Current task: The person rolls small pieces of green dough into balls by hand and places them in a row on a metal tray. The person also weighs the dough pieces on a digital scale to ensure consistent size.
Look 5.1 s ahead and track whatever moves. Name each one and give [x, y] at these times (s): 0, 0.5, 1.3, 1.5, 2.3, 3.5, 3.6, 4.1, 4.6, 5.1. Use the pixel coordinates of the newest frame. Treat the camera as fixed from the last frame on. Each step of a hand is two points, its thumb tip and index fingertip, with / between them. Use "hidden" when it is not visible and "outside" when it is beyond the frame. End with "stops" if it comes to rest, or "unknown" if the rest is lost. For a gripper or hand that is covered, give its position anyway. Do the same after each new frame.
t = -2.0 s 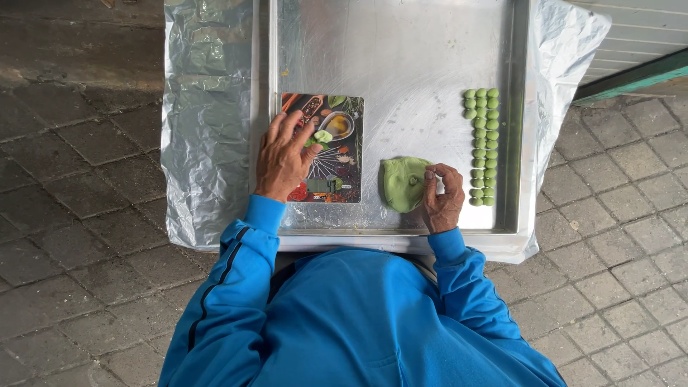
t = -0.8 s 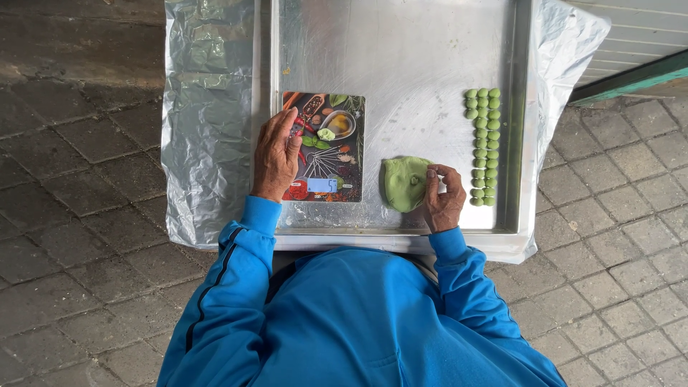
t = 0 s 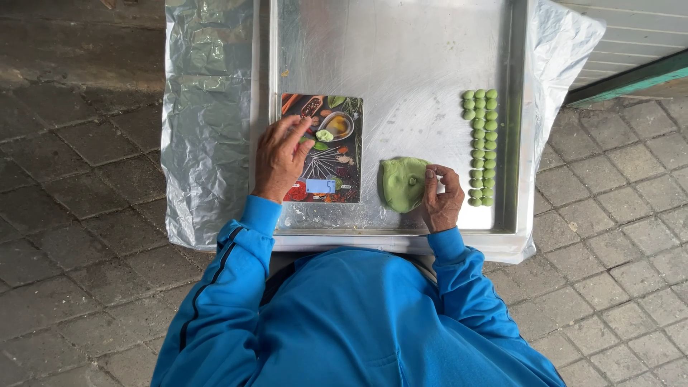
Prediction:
small piece of green dough: [324, 135] [349, 158] [368, 201] [370, 207] [369, 207] [364, 202] [371, 201] [360, 206] [363, 200] [365, 196]
left hand: [312, 141]/[310, 121] [343, 157]/[343, 161] [361, 203]/[363, 195] [362, 206]/[365, 207] [366, 199]/[366, 211] [361, 200]/[366, 205] [362, 202]/[376, 196] [355, 204]/[362, 186] [357, 198]/[360, 196] [359, 193]/[360, 195]
right hand: [431, 170]/[432, 171] [399, 192]/[401, 184] [368, 206]/[368, 204] [371, 209]/[368, 212] [362, 210]/[361, 217] [367, 210]/[367, 206] [367, 206]/[370, 202] [366, 197]/[367, 204] [363, 200]/[359, 201] [363, 200]/[361, 185]

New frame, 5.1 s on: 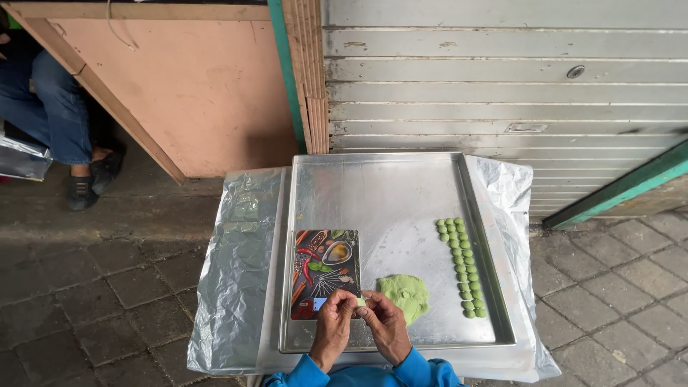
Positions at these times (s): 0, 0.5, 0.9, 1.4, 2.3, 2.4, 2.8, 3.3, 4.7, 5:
right hand: [361, 308]/[360, 296] [369, 302]/[367, 304] [366, 308]/[364, 308] [358, 304]/[354, 301] [364, 299]/[359, 301] [365, 300]/[360, 299] [369, 302]/[369, 285] [364, 303]/[359, 307] [364, 299]/[355, 291] [366, 303]/[359, 296]

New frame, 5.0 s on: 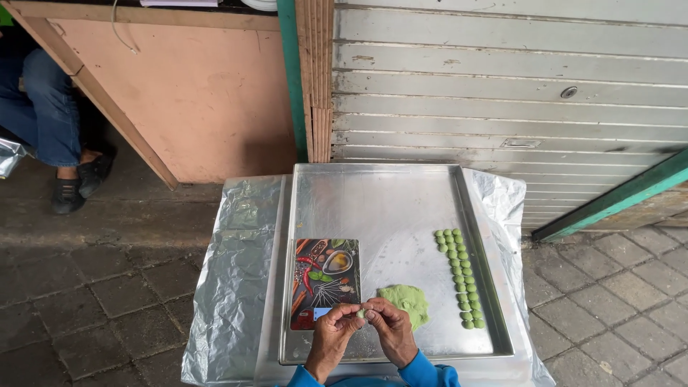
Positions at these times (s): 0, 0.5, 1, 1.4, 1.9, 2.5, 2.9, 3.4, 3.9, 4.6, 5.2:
left hand: [362, 319]/[361, 308] [369, 318]/[369, 299] [352, 311]/[358, 318] [350, 311]/[359, 316] [352, 313]/[361, 306] [352, 318]/[358, 316] [360, 313]/[366, 315] [371, 322]/[374, 318] [366, 312]/[359, 305] [357, 319]/[365, 322] [351, 316]/[360, 315]
right hand: [369, 313]/[361, 305] [375, 306]/[378, 304] [361, 323]/[359, 303] [358, 321]/[361, 318] [358, 317]/[355, 312] [363, 318]/[358, 313] [373, 314]/[368, 319] [378, 314]/[369, 316] [368, 304]/[358, 318] [357, 317]/[359, 315] [355, 319]/[355, 319]

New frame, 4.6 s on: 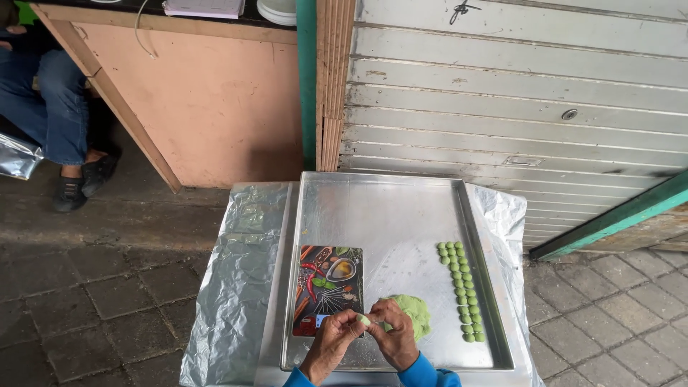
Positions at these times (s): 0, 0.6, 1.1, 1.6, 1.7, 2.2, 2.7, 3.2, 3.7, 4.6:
small piece of green dough: [364, 320] [362, 319] [369, 322] [368, 323] [369, 324] [371, 323] [363, 322] [368, 328] [363, 324] [375, 331]
left hand: [364, 323]/[371, 327] [358, 320]/[366, 320] [361, 315]/[368, 328] [364, 317]/[371, 325] [362, 315]/[368, 331] [361, 317]/[367, 329] [356, 317]/[367, 324] [366, 329]/[372, 317] [359, 318]/[366, 335] [366, 328]/[368, 341]
right hand: [364, 322]/[365, 320] [362, 324]/[362, 324] [364, 329]/[366, 323] [373, 329]/[365, 310] [374, 329]/[366, 314] [376, 323]/[367, 314] [366, 325]/[361, 321] [373, 317]/[368, 333] [366, 331]/[364, 326] [380, 327]/[371, 328]

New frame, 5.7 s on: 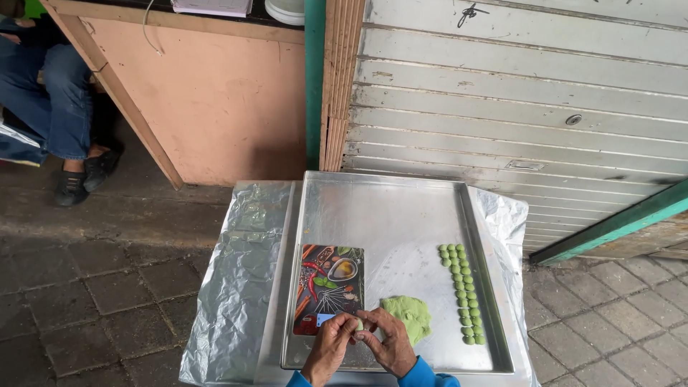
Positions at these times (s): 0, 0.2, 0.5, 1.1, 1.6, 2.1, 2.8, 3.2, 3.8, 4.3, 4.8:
small piece of green dough: [359, 325] [362, 326] [368, 322] [377, 329] [376, 326] [369, 324] [355, 323] [359, 324] [368, 328] [364, 324] [359, 325]
left hand: [356, 318]/[359, 332] [358, 317]/[360, 335] [365, 321]/[372, 331] [370, 321]/[373, 333] [368, 327]/[372, 327] [366, 322]/[371, 322] [346, 312]/[358, 327] [352, 313]/[354, 329] [359, 315]/[361, 330] [357, 314]/[364, 327] [350, 316]/[361, 333]
right hand: [359, 333]/[358, 311] [364, 326]/[362, 329] [371, 324]/[371, 328] [379, 333]/[375, 325] [381, 329]/[375, 328] [375, 316]/[378, 312] [360, 322]/[355, 325] [364, 324]/[353, 317] [373, 330]/[365, 315] [372, 326]/[361, 314] [363, 323]/[359, 329]

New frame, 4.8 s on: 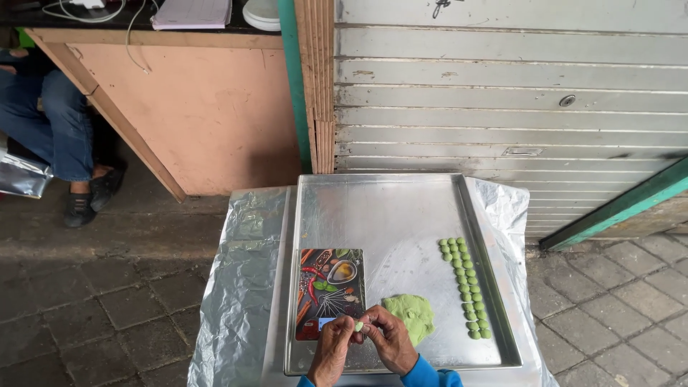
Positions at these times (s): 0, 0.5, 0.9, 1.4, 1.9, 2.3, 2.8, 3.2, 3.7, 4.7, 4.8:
left hand: [350, 317]/[363, 333] [354, 320]/[370, 322] [356, 323]/[366, 320] [362, 325]/[361, 322] [368, 324]/[367, 327] [365, 325]/[372, 321] [356, 320]/[359, 342] [353, 321]/[362, 318] [358, 320]/[358, 324] [362, 323]/[372, 324] [361, 326]/[369, 323]
right hand: [362, 324]/[358, 329] [360, 326]/[352, 330] [365, 320]/[359, 322] [365, 329]/[358, 330] [371, 333]/[366, 314] [374, 327]/[372, 333] [361, 334]/[362, 326] [359, 328]/[349, 317] [364, 324]/[354, 319] [369, 329]/[365, 325] [368, 332]/[365, 327]

